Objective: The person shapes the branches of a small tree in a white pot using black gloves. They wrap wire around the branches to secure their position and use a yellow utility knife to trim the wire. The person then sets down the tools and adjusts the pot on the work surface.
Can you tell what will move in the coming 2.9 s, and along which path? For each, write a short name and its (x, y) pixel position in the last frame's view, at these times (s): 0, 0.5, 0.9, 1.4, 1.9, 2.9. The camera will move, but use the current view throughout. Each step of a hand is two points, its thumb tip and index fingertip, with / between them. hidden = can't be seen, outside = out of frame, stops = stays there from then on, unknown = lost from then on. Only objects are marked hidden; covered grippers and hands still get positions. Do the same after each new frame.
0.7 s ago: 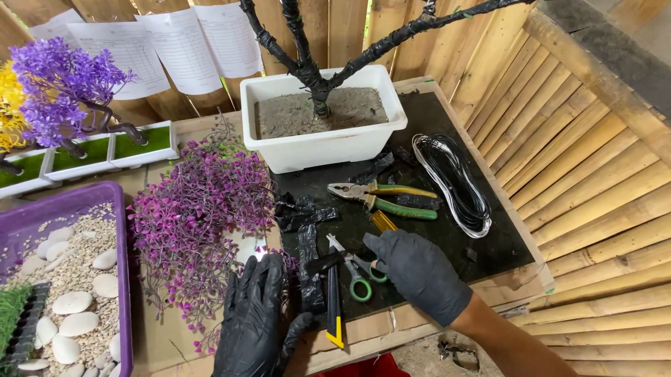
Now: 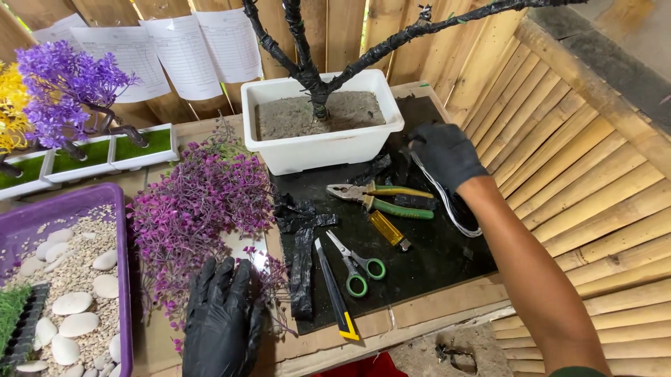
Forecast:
coil of silver wire: (446, 188) (448, 183) (440, 134) (428, 139) stops
long strip of black tape: (302, 272) (302, 272) (302, 272) (302, 272) (339, 235) hidden
left hand: (257, 304)/(244, 260) (316, 318)/(308, 274) (311, 318)/(302, 277) (303, 270)/(306, 264) (306, 286)/(293, 249) (308, 314)/(298, 273)
right hand: (412, 140)/(411, 142) (444, 195)/(452, 165) (433, 145)/(436, 132) (367, 201)/(352, 184) (354, 209)/(340, 214) (300, 238)/(289, 195)

